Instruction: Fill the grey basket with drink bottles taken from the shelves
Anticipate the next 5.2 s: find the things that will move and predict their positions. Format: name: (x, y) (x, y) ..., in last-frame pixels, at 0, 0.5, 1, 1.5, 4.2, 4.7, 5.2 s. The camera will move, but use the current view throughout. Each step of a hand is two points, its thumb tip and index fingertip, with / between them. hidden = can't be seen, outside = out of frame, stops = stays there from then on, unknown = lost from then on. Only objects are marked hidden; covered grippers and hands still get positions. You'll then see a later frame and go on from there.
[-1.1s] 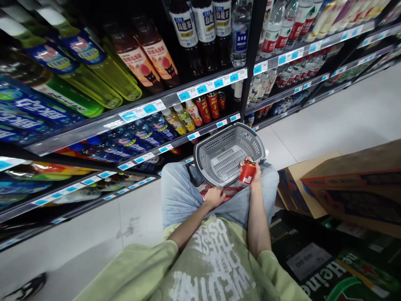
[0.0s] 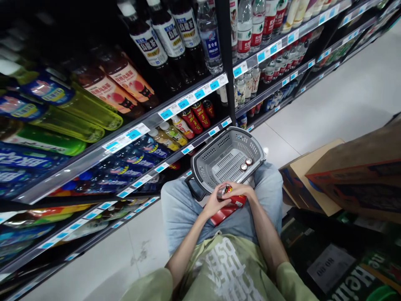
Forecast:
red drink can: (226, 192) (222, 192) (226, 177) (234, 175) (240, 171) stops
left hand: (231, 201)/(227, 185) (229, 195)/(228, 182) (230, 175)/(228, 170) (238, 174)/(238, 170) (230, 205)/(234, 200) unknown
right hand: (222, 199)/(221, 189) (219, 195)/(218, 183) (224, 171)/(223, 170) (223, 174)/(220, 172) (211, 140)/(217, 130) (190, 107)/(192, 103) (197, 111)/(206, 109)

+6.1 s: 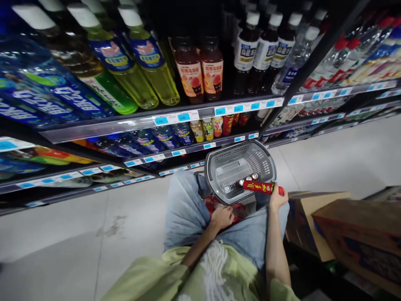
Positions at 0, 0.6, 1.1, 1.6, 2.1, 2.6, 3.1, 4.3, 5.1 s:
red tea bottle with red cap: (262, 187) (254, 195) (248, 202) (248, 201) (247, 202) stops

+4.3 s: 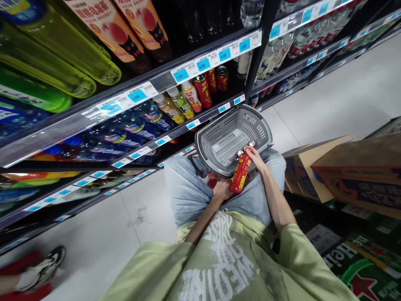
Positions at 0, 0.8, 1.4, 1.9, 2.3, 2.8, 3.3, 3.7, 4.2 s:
red tea bottle with red cap: (241, 172) (241, 172) (241, 172) (242, 173) (246, 168) (243, 156) (236, 159) (228, 160) (241, 135)
right hand: (246, 149)/(245, 150) (244, 152)/(246, 152) (245, 152)/(245, 152) (245, 151)/(248, 154) (254, 147)/(258, 152) (249, 146)/(255, 150) (236, 157)/(244, 156) (231, 162)/(232, 158) (245, 136)/(246, 133)

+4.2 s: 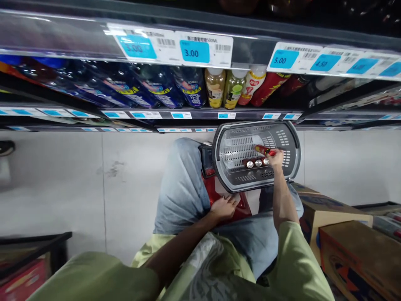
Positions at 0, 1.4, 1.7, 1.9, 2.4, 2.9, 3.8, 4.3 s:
red tea bottle with red cap: (269, 89) (269, 89) (269, 89) (269, 89) (269, 89) (270, 95) (272, 146) (298, 279)
left hand: (235, 207)/(236, 204) (229, 202)/(230, 201) (227, 201)/(228, 200) (226, 196)/(230, 197) (255, 122)/(261, 110) (286, 83)/(285, 71) (293, 138)/(284, 133) (328, 279)/(317, 273)
right hand: (269, 155)/(271, 152) (284, 197)/(284, 189) (280, 204)/(288, 201) (283, 200)/(292, 203) (287, 200)/(289, 202) (288, 200)/(288, 200) (289, 200)/(289, 201) (293, 203)/(292, 202)

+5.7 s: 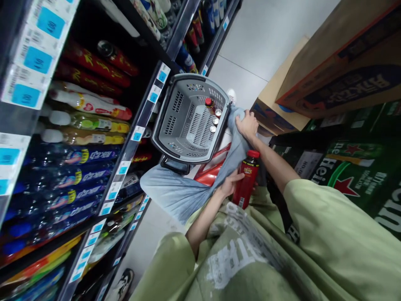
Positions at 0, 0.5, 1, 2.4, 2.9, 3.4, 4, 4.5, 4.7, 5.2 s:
red tea bottle with red cap: (246, 179) (245, 178) (245, 176) (242, 170) (242, 172) (248, 169) stops
left hand: (245, 175)/(251, 163) (246, 169)/(247, 157) (239, 174)/(246, 157) (239, 168)/(243, 153) (239, 169)/(248, 161) (243, 167)/(244, 152) stops

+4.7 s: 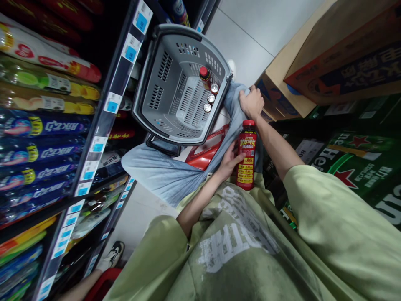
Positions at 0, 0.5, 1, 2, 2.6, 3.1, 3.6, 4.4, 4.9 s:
red tea bottle with red cap: (246, 156) (246, 155) (245, 155) (244, 156) (239, 153) (231, 152) (221, 150) (204, 145) (196, 140)
left hand: (246, 153)/(241, 136) (245, 152)/(241, 136) (244, 152)/(241, 136) (242, 152)/(242, 138) (238, 151)/(232, 133) (229, 149)/(223, 134) (220, 148)/(210, 131) (200, 142)/(193, 131) (193, 137)/(186, 125)
right hand: (240, 84)/(246, 89) (240, 84)/(245, 89) (240, 85)/(246, 90) (241, 87)/(246, 91) (241, 87)/(246, 90) (241, 88)/(246, 91) (241, 90)/(247, 92) stops

